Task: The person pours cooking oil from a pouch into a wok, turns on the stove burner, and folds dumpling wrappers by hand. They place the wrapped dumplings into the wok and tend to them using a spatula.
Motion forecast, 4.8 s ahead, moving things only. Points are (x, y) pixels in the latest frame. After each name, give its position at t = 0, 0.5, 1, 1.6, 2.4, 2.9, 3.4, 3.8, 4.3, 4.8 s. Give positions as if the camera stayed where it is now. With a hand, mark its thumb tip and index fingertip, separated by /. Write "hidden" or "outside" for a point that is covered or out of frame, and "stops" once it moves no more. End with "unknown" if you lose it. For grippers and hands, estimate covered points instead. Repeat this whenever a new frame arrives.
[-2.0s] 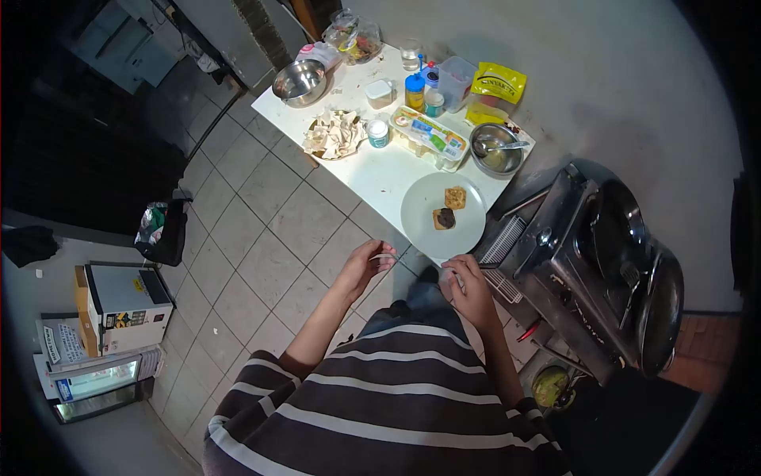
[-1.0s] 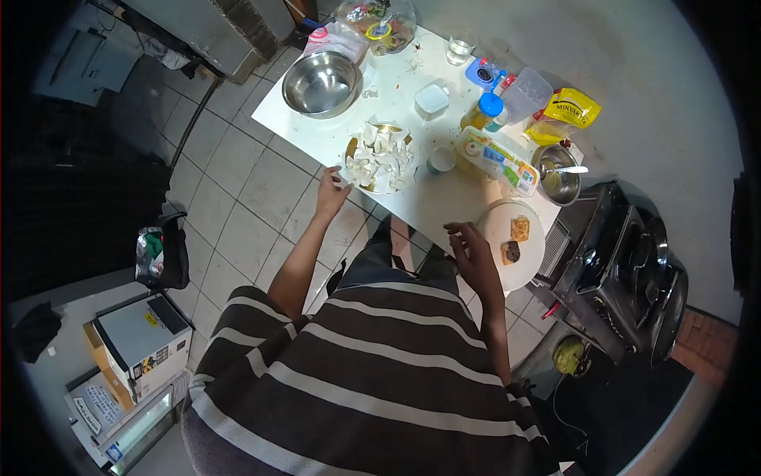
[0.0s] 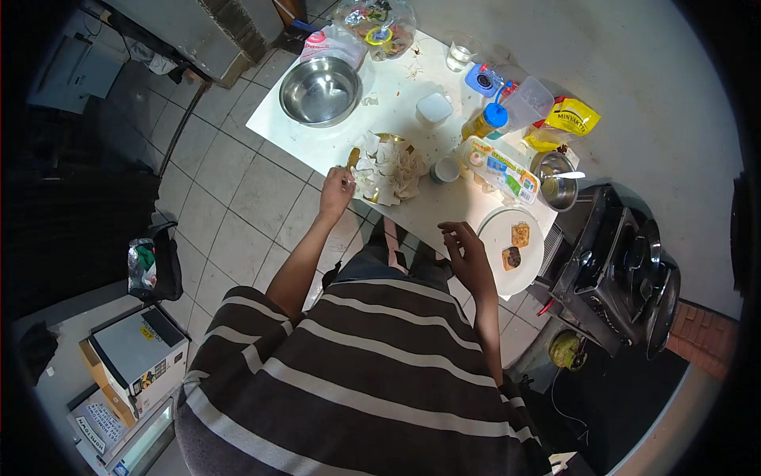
folded white dumpling: hidden hidden (360, 172) (353, 176) (393, 184) (515, 275) (535, 384) (531, 424) (576, 377) (614, 317)
left hand: (354, 182)/(351, 175) (349, 176)/(344, 168) (348, 176)/(347, 166) (346, 175)/(348, 167) (400, 212)/(397, 162) (494, 274)/(517, 240) (521, 383)/(534, 364) (515, 421)/(528, 405) (560, 379)/(571, 362) (596, 323)/(605, 301)
right hand: (447, 233)/(442, 225) (413, 226)/(409, 217) (366, 176)/(374, 166) (360, 171)/(362, 167) (416, 195)/(418, 186) (511, 288)/(523, 280) (523, 407)/(537, 400) (523, 425)/(531, 422) (569, 381)/(575, 380) (608, 323)/(612, 320)

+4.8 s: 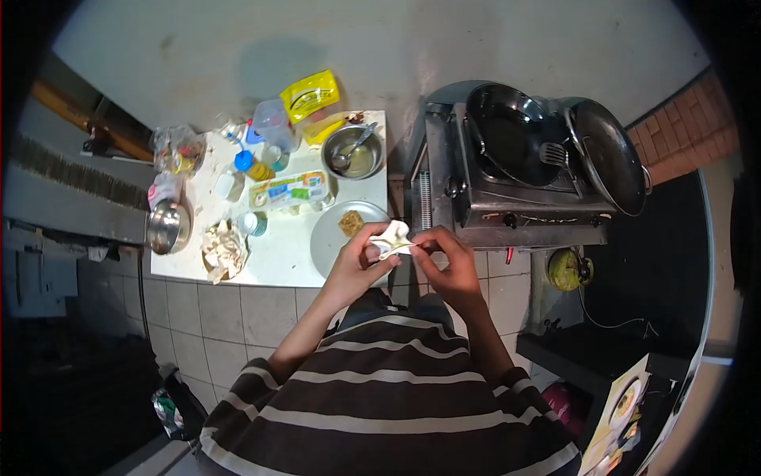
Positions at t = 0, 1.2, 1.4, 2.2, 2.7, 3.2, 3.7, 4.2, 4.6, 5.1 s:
folded white dumpling: (392, 240) (536, 194) (534, 201) (523, 210) (532, 205) (524, 206) (510, 213) (514, 205) (532, 201) (529, 209)
left hand: (398, 260)/(394, 227) (532, 209)/(520, 188) (530, 217)/(517, 196) (522, 223)/(509, 204) (531, 216)/(519, 198) (528, 217)/(518, 198) (516, 221)/(503, 203) (520, 214)/(508, 196) (529, 213)/(516, 193) (529, 220)/(517, 199)
right hand: (415, 248)/(419, 241) (548, 198)/(550, 192) (549, 203)/(550, 196) (537, 210)/(538, 205) (546, 209)/(547, 202) (564, 174)/(561, 169) (508, 128)/(503, 112) (549, 189)/(546, 177) (552, 211)/(553, 198) (547, 211)/(548, 204)

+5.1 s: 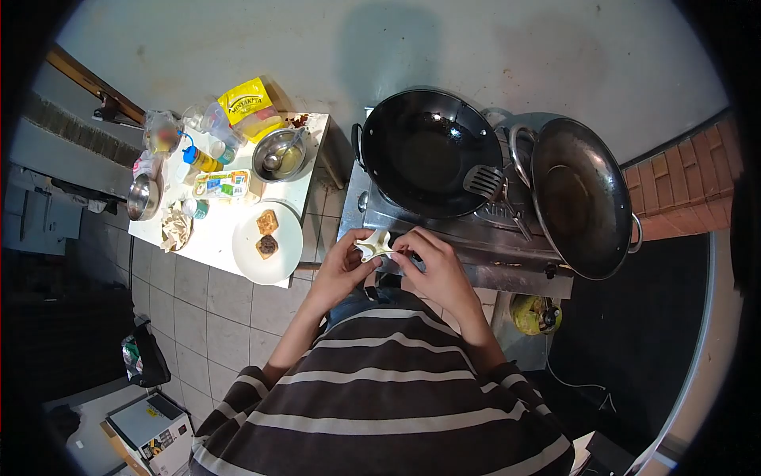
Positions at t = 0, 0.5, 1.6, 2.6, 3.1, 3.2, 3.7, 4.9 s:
folded white dumpling: (375, 246) (385, 249) (428, 146) stops
left hand: (380, 260)/(374, 232) (389, 269)/(385, 237) (349, 267)/(343, 245) (280, 225)/(314, 202) (225, 254)/(249, 232) (209, 270)/(233, 248) (194, 338)/(225, 324) (511, 468)/(511, 466)
right hand: (397, 254)/(400, 246) (410, 254)/(412, 249) (439, 142)/(440, 140) (352, 265)/(339, 243) (302, 317)/(297, 308) (291, 315)/(280, 300) (243, 338)/(230, 317) outside

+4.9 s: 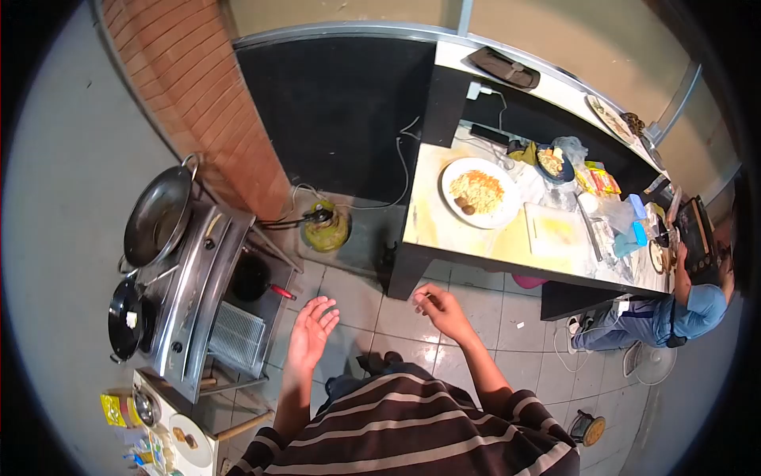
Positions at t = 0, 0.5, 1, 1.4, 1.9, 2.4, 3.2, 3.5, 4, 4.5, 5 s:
black square plate: (504, 68) (504, 68) (504, 68) (504, 68) (503, 71) (516, 71) (508, 133) (508, 151) (511, 145) (471, 151) (329, 239)
metal spoon: (514, 69) (514, 69) (514, 69) (515, 65) (517, 69) (543, 67) (604, 109) (600, 111) (606, 102) hidden hidden
left hand: (309, 300)/(322, 296) (352, 210)/(360, 213) (408, 69)/(410, 76) (462, 51)/(451, 54) (475, 63)/(461, 62) (486, 58)/(482, 61) (464, 130)/(461, 127) (465, 153)/(463, 149) (466, 147)/(461, 144) (428, 177)/(422, 177) (303, 306)/(274, 300)
right hand: (416, 297)/(414, 298) (480, 177)/(476, 180) (506, 75)/(510, 77) (508, 69)/(517, 69) (517, 73)/(520, 72) (545, 68)/(545, 68) (610, 117)/(610, 118) (607, 119)/(607, 118) (601, 143)/(600, 147) (511, 152)/(499, 152) (370, 203)/(355, 189)

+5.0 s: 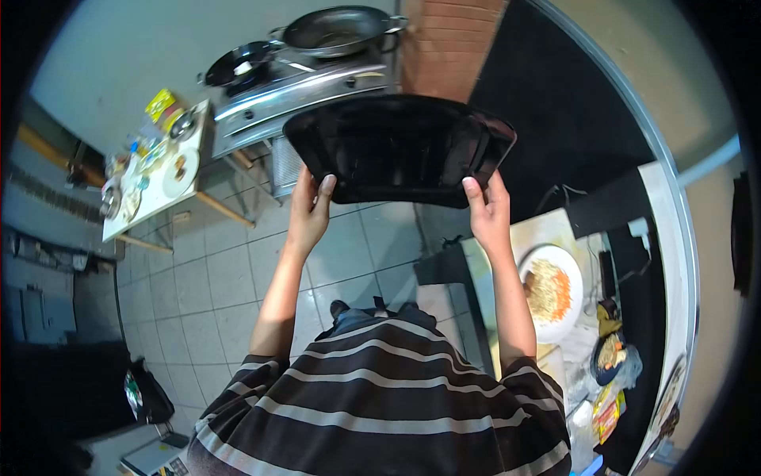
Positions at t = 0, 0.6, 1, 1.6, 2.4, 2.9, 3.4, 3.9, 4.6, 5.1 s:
black square plate: (398, 149) (183, 214) (180, 202) (148, 198) (143, 203) (146, 196) stops
left hand: (331, 172)/(321, 145) (175, 239)/(175, 239) (163, 232)/(164, 229) (133, 225)/(138, 223) (131, 226)/(135, 226) (132, 223)/(134, 222) (136, 218)/(140, 218) (145, 217)/(146, 215) (147, 213)/(148, 214) (143, 208)/(145, 207)
right hand: (466, 175)/(471, 154) (222, 193)/(217, 182) (214, 190)/(213, 192) (168, 186)/(169, 189) (153, 207)/(158, 206) (155, 201)/(161, 200) (158, 203)/(163, 207) (158, 155)/(153, 147) (152, 157)/(149, 148) (147, 214)/(148, 211)

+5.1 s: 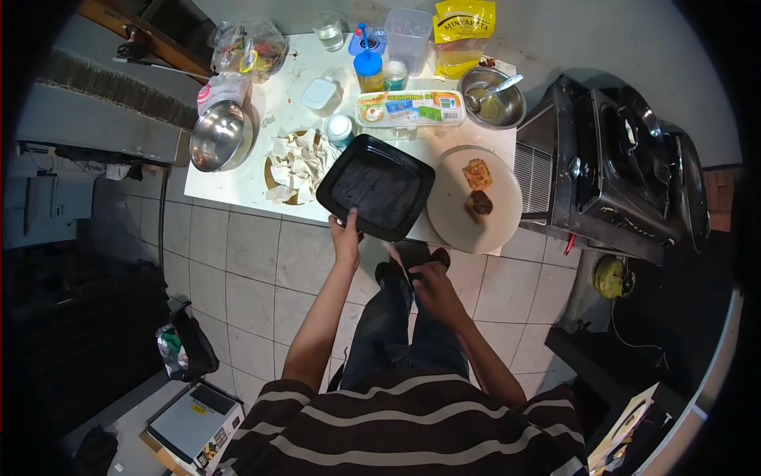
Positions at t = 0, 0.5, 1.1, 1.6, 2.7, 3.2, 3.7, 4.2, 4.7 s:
black square plate: (376, 187) (310, 242) (332, 249) (381, 209) (379, 192) stops
small teal jar with white lid: (339, 130) (339, 130) (339, 130) (339, 130) (339, 130) (339, 130) (333, 132) (327, 116) (312, 100)
left hand: (352, 211)/(348, 205) (291, 288)/(279, 272) (303, 272)/(300, 265) (356, 225)/(357, 222) (343, 233)/(344, 228) (298, 214)/(298, 207) (298, 219)/(295, 208) (299, 213)/(294, 204) (296, 205)/(292, 199)
right hand: (417, 280)/(415, 268) (420, 273)/(415, 267) (406, 270)/(399, 272) (416, 246)/(414, 239) (417, 230)/(418, 223) (395, 240)/(396, 236) (342, 150)/(324, 125) (338, 115)/(315, 105) (326, 141)/(312, 120)

